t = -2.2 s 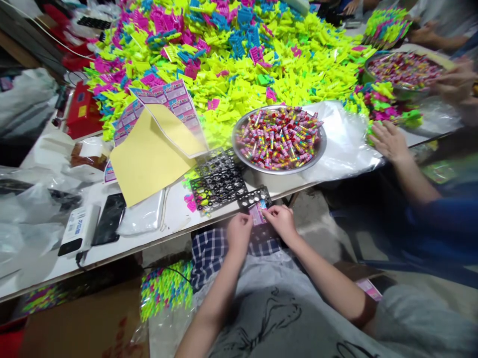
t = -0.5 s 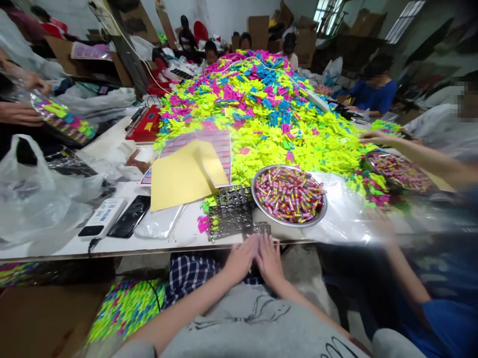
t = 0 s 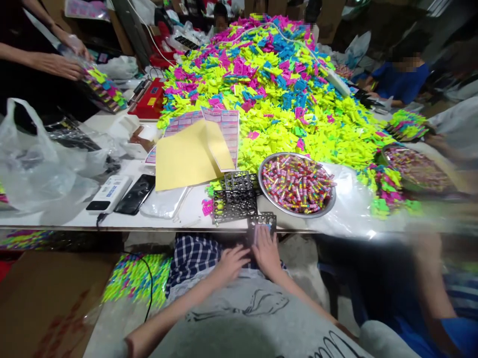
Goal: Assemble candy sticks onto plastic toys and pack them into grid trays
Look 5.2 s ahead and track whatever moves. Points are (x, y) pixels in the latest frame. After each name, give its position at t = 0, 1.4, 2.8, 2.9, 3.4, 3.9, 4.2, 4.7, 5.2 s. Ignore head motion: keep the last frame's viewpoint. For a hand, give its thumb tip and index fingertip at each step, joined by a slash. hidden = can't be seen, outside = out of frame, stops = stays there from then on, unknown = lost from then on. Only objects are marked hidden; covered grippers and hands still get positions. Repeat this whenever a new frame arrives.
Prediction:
pink toy candy label: (261, 234) (263, 236) (257, 232) (256, 233) (257, 233) (257, 234) (260, 237) (263, 251) (267, 240)
left hand: (242, 265)/(251, 259) (250, 249)/(251, 255) (245, 246)/(242, 233) (249, 246)/(246, 225) (256, 246)/(259, 215) (257, 246)/(259, 215) stops
right hand: (256, 247)/(258, 230) (257, 257)/(256, 240) (267, 231)/(264, 221) (266, 230)/(263, 221) (264, 228)/(264, 227) (262, 234)/(264, 235) (263, 244)/(264, 246) (267, 263)/(267, 264) (268, 237)/(267, 234)

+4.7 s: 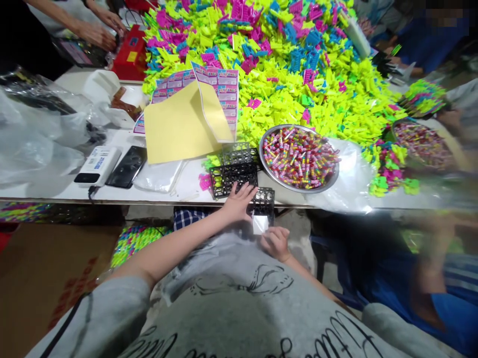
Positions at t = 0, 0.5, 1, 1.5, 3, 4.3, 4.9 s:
black plastic grid tray: (261, 207) (260, 206) (261, 207) (260, 210) (258, 204) (258, 210) (294, 168)
pink toy candy label: (260, 224) (264, 214) (257, 209) (256, 209) (257, 203) hidden hidden
left hand: (253, 221)/(257, 189) (254, 223)/(258, 189) (257, 220)/(258, 189) (257, 208)/(259, 187) (246, 231)/(256, 218) (250, 196)/(250, 192) (215, 212)/(214, 211)
right hand: (263, 235)/(263, 236) (265, 212)/(265, 208) (261, 204)/(263, 199) (262, 202)/(266, 190) (260, 214)/(263, 198) (274, 205)/(269, 201) (293, 167)/(294, 164)

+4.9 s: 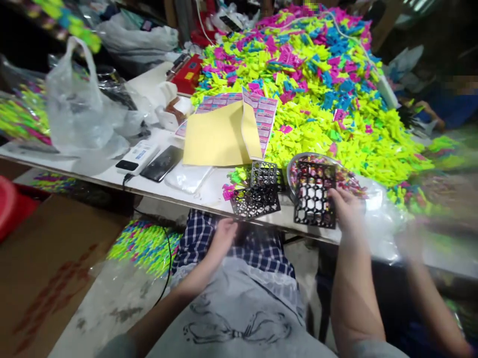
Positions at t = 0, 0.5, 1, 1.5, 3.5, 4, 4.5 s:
black plastic grid tray: (314, 195) (320, 189) (324, 188) stops
black plastic grid tray: (256, 202) (256, 202) (266, 249) (289, 232) (267, 231) stops
yellow sticker backing sheet: (222, 136) (222, 136) (222, 136) (222, 136) (260, 112) (292, 171) (344, 267)
pink toy candy label: hidden hidden hidden hidden (247, 33) (262, 135) (279, 251)
left hand: (238, 222)/(235, 221) (240, 218)/(241, 221) (238, 234)/(238, 243) (236, 231)/(242, 227) (242, 245)/(243, 234) (212, 220)/(216, 217) (273, 216)/(282, 221)
right hand: (327, 193)/(325, 191) (312, 203)/(320, 188) (290, 244)/(289, 234) (308, 237)/(306, 233) (299, 125)/(303, 119) unknown

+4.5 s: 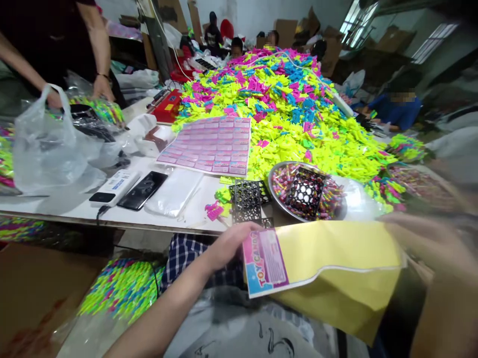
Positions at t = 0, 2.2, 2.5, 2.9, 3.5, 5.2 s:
yellow sticker backing sheet: (332, 266) (251, 169) (203, 132) (218, 160) stops
pink toy candy label: (264, 261) (385, 233) (322, 229) (291, 232) (260, 241) hidden
left hand: (253, 224)/(264, 229) (213, 164)/(222, 150) (213, 169)/(210, 157) (258, 223)/(259, 224) (257, 249)/(254, 254) unknown

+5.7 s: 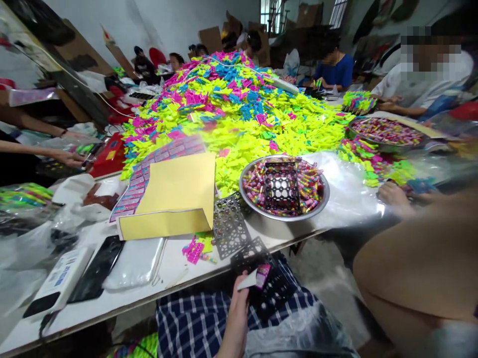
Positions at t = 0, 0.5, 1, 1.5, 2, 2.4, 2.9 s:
pink toy candy label: (255, 278) (248, 281) (257, 278) (258, 285) (263, 275) stops
left hand: (252, 277)/(253, 270) (234, 285)/(239, 283) (242, 278)/(248, 293) (240, 276)/(238, 265) (254, 261)/(251, 266) (257, 258)/(253, 263) (257, 258)/(253, 262)

